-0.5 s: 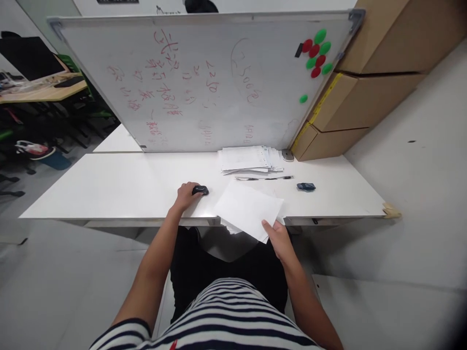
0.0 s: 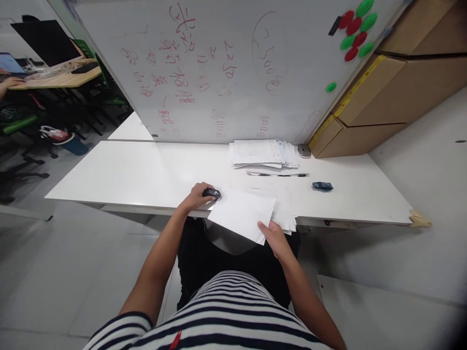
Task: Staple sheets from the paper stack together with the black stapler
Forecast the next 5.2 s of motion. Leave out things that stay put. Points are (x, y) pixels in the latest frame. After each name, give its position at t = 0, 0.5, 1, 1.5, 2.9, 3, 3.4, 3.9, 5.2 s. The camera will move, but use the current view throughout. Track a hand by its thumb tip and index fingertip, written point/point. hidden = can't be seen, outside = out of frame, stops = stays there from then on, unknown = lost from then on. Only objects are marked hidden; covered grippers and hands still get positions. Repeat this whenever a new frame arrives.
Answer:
set of plain white sheets: (242, 214) (233, 220) (231, 222) (259, 212) (258, 208) stops
left hand: (213, 198)/(215, 191) (221, 182)/(218, 184) (211, 175)/(212, 169) (206, 181)/(209, 190) (203, 181)/(203, 187) stops
right hand: (259, 221)/(255, 217) (246, 229)/(242, 227) (245, 229)/(242, 229) (281, 225)/(277, 219) (271, 204)/(273, 196) (262, 191)/(262, 182) (250, 162)/(251, 160) (259, 157)/(259, 163) (260, 155)/(262, 165)

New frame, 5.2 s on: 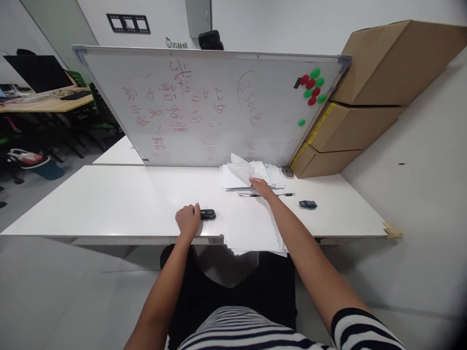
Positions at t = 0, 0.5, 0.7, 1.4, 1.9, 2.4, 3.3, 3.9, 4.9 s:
set of white sheets with small markings: (241, 170) (240, 176) (239, 176) (267, 153) (267, 216) (256, 226) (247, 225) (245, 228) (233, 232)
left hand: (197, 205)/(196, 213) (197, 205)/(196, 213) (197, 205)/(196, 213) (198, 204)/(195, 209) (234, 226)/(245, 218) (234, 225)/(231, 223) (235, 226)/(230, 212) (233, 227)/(230, 222) (207, 221)/(203, 214)
right hand: (250, 178)/(252, 187) (239, 182)/(245, 186) (240, 184)/(247, 186) (273, 174)/(269, 181) (287, 238)/(276, 241) (282, 238)/(283, 221) (265, 231)/(262, 226) (263, 239)/(260, 234) (252, 239)/(251, 237)

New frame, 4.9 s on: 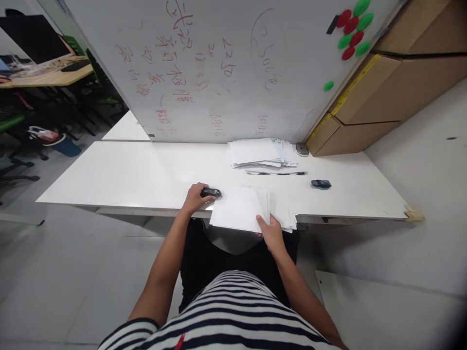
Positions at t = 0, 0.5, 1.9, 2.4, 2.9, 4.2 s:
set of white sheets with small markings: (239, 208) (234, 216) (274, 207) (262, 201) (257, 206) (257, 206)
set of sheets with pale blue form on top: (255, 152) (255, 152) (255, 152) (255, 152) (255, 152) (246, 154)
left hand: (214, 197)/(210, 190) (215, 176)/(216, 178) (214, 173)/(218, 175) (215, 173)/(218, 176) (224, 181)/(219, 179) (221, 178)/(217, 180)
right hand: (258, 215)/(256, 213) (248, 226)/(247, 222) (295, 220)/(292, 218) (286, 210)/(285, 208) (280, 203)/(290, 189) (251, 159)/(253, 162)

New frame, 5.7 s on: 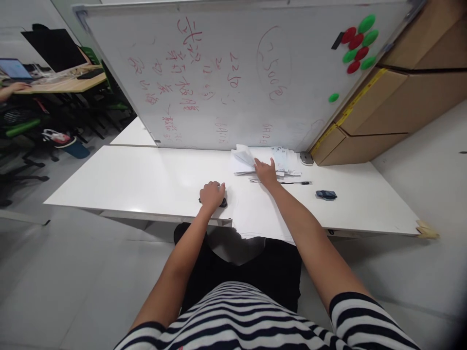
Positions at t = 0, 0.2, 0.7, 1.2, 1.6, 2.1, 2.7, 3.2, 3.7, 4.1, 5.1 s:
black stapler: (217, 201) (216, 203) (213, 203) (229, 216) (229, 216) (229, 216) (229, 216) (229, 216) (218, 203) stops
set of sheets with pale blue form on top: (250, 159) (248, 163) (272, 167) (268, 200) (269, 209) (267, 208) (266, 203) (271, 201) (253, 223) (240, 224) (266, 230)
left hand: (223, 185)/(220, 188) (222, 185)/(219, 189) (223, 185)/(218, 177) (250, 188)/(242, 191) (249, 192)/(242, 196) (259, 204)/(258, 196) (259, 206)/(256, 202) (254, 212)/(246, 196) (221, 202)/(218, 198) stops
right hand: (255, 166)/(254, 161) (252, 166)/(249, 163) (300, 168)/(297, 163) (299, 198)/(295, 191) (286, 206)/(281, 201) (283, 211)/(277, 204) (275, 209)/(277, 199) (284, 228)/(281, 219) (271, 233)/(267, 227) (258, 232)/(254, 227) (288, 236)/(283, 234)

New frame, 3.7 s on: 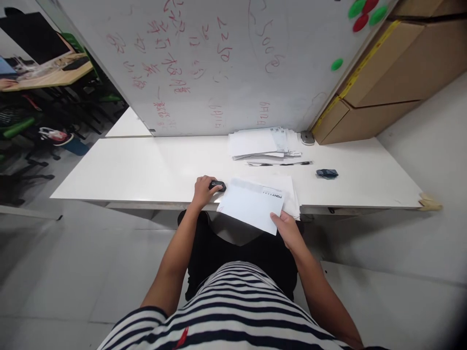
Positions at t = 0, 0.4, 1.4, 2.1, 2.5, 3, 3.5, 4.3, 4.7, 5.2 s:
set of sheets with pale blue form on top: (252, 204) (240, 206) (265, 209) (275, 202) (266, 199) (263, 206) stops
set of sheets with printed PONY text page: (254, 142) (254, 142) (254, 142) (254, 142) (254, 142) (254, 142) (254, 144) (254, 142) (248, 168) (264, 185)
left hand: (220, 186)/(217, 182) (220, 187)/(218, 184) (222, 185)/(220, 181) (222, 185)/(219, 181) (222, 185)/(219, 181) (221, 185)/(218, 181) (221, 186)/(217, 181) (221, 186)/(217, 181) (220, 169)/(230, 166) (252, 182)/(250, 180)
right hand: (270, 212)/(266, 208) (258, 212)/(254, 208) (287, 214)/(282, 212) (299, 208)/(294, 205) (290, 204)/(299, 194) (255, 158)/(253, 148) (263, 155)/(260, 156) (278, 154)/(276, 157) (280, 178)/(275, 175) (276, 193)/(277, 190)

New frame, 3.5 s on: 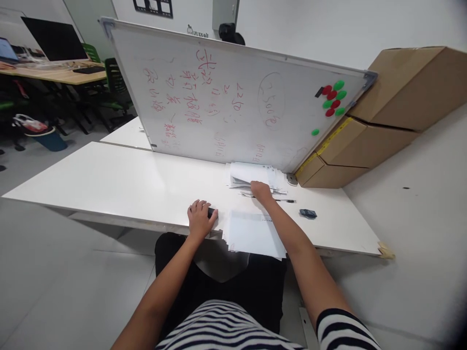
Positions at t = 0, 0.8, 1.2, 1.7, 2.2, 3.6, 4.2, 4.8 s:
set of sheets with printed PONY text page: (249, 176) (258, 179) (252, 202) (263, 218) (263, 218) (235, 240) stops
left hand: (215, 211)/(212, 206) (215, 211)/(212, 205) (222, 196)/(230, 194) (248, 213)/(246, 210) (251, 218)/(248, 216) (208, 219)/(207, 211) (222, 204)/(218, 197) (214, 202)/(216, 197)
right hand: (257, 188)/(253, 188) (276, 192)/(273, 194) (276, 213)/(271, 209) (268, 227)/(269, 224) (265, 228)/(270, 220) (250, 250)/(247, 243) (246, 251)/(244, 245) (249, 248)/(247, 241)

